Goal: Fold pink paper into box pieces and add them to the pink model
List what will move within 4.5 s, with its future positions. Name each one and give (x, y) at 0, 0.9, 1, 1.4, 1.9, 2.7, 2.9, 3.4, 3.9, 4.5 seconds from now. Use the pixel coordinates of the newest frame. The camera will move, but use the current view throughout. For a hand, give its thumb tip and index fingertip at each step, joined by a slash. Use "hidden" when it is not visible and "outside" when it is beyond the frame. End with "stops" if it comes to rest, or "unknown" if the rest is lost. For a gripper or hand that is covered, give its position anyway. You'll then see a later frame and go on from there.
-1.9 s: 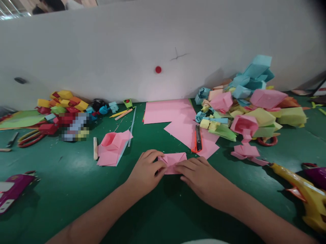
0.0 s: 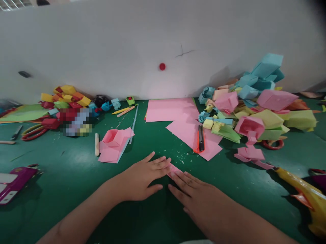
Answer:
creased pink origami paper: (174, 171) (180, 171) (180, 171) (181, 172) (181, 172) (176, 167) (178, 167) (175, 167) (176, 170) (173, 170)
left hand: (161, 187)/(176, 170) (173, 200)/(178, 172) (178, 210)/(178, 171) (175, 209)/(178, 171) (174, 207)/(179, 170) (160, 164)/(169, 161) (160, 164)/(166, 154) (157, 168)/(165, 172) (162, 169)/(169, 170) (156, 158)/(161, 148)
right hand: (184, 209)/(168, 187) (197, 186)/(185, 184) (196, 185)/(186, 185) (199, 185)/(189, 187) (200, 182)/(188, 185) (187, 169)/(178, 164) (189, 163)/(178, 159) (190, 164)/(178, 163) (194, 173)/(176, 169) (189, 174)/(185, 177)

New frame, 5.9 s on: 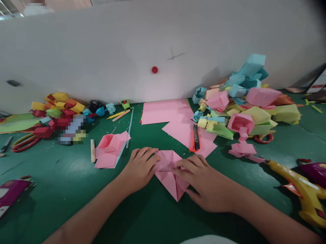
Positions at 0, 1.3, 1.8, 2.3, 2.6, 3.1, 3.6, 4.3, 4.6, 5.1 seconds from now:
creased pink origami paper: (170, 173) (178, 174) (176, 170) (173, 163) (173, 162) (176, 161) (177, 161) (181, 166) (182, 198) (179, 202)
left hand: (154, 164)/(159, 162) (166, 189)/(172, 180) (166, 187)/(171, 174) (162, 170)/(168, 165) (163, 163)/(166, 160) (167, 175)/(173, 165) (172, 190)/(175, 168) (160, 170)/(159, 173) (161, 167)/(163, 161) (163, 173)/(168, 170)
right hand: (188, 188)/(173, 177) (192, 175)/(186, 180) (201, 187)/(197, 190) (185, 174)/(175, 171) (188, 170)/(176, 165) (189, 166)/(181, 161) (184, 191)/(180, 169) (199, 162)/(204, 170) (187, 168)/(186, 164) (189, 191)/(179, 166)

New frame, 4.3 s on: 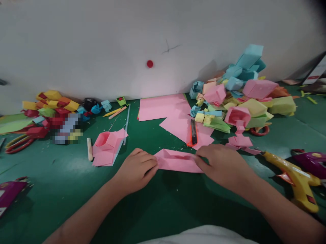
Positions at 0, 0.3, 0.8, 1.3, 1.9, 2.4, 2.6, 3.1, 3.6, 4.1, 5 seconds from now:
creased pink origami paper: (178, 161) (180, 192) (176, 196) (173, 188) (169, 189) (167, 188) (164, 185) (169, 181) (169, 181) (167, 181) (167, 185)
left hand: (157, 166)/(157, 168) (158, 163)/(160, 157) (161, 169)/(165, 165) (164, 171)/(167, 159) (161, 175)/(166, 179) (158, 185)/(166, 181) (156, 201)/(165, 180) (152, 179)/(159, 175) (158, 179)/(159, 179) (158, 185)/(160, 185) (153, 179)/(159, 173)
right hand: (196, 156)/(200, 164) (184, 162)/(183, 159) (186, 185)/(177, 161) (184, 175)/(176, 175) (179, 183)/(170, 182) (179, 191)/(168, 186) (190, 195)/(171, 186) (184, 196)/(174, 185) (180, 185)/(175, 184) (178, 191)/(174, 189) (186, 194)/(171, 184)

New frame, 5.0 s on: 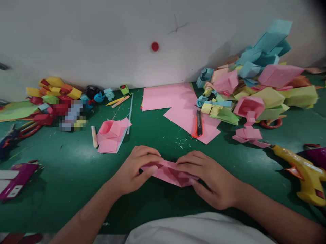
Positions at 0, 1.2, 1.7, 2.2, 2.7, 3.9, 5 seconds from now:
creased pink origami paper: (170, 172) (172, 176) (176, 172) (184, 154) (184, 155) (192, 154) (192, 161)
left hand: (156, 166)/(162, 162) (159, 165)/(167, 163) (163, 159)/(165, 163) (172, 134)/(170, 135) (176, 130)/(170, 133) (182, 142)/(182, 136) (184, 144)/(189, 136)
right hand: (189, 182)/(174, 172) (182, 182)/(171, 174) (179, 156)/(175, 150) (191, 138)/(186, 138) (192, 139)/(185, 140) (194, 137)/(187, 137) (191, 146)/(191, 148)

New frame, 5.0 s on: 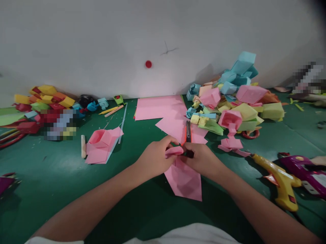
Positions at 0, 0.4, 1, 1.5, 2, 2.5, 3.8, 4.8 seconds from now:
left hand: (174, 156)/(179, 148) (173, 153)/(175, 144) (171, 155)/(176, 143) (169, 152)/(172, 142) (171, 154)/(176, 142) (169, 157)/(174, 132) (176, 152)/(168, 159) (175, 153)/(178, 154)
right hand: (181, 158)/(181, 159) (181, 159)/(178, 161) (180, 156)/(181, 158) (180, 156)/(179, 155) (179, 156)/(183, 161) (180, 156)/(180, 158) (179, 160)/(178, 164) (187, 153)/(186, 157)

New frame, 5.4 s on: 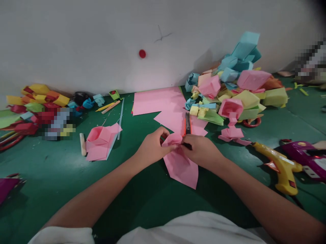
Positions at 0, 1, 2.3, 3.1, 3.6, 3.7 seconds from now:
creased pink origami paper: (180, 161) (179, 164) (179, 166) (176, 167) (180, 167) (179, 168)
left hand: (175, 146)/(169, 140) (173, 147)/(172, 147) (175, 147)/(176, 150) (171, 147)/(169, 152) stops
right hand: (183, 145)/(184, 150) (179, 148)/(179, 151) (181, 146)/(182, 150) (178, 146)/(176, 151) (181, 146)/(180, 151) (179, 148)/(181, 152)

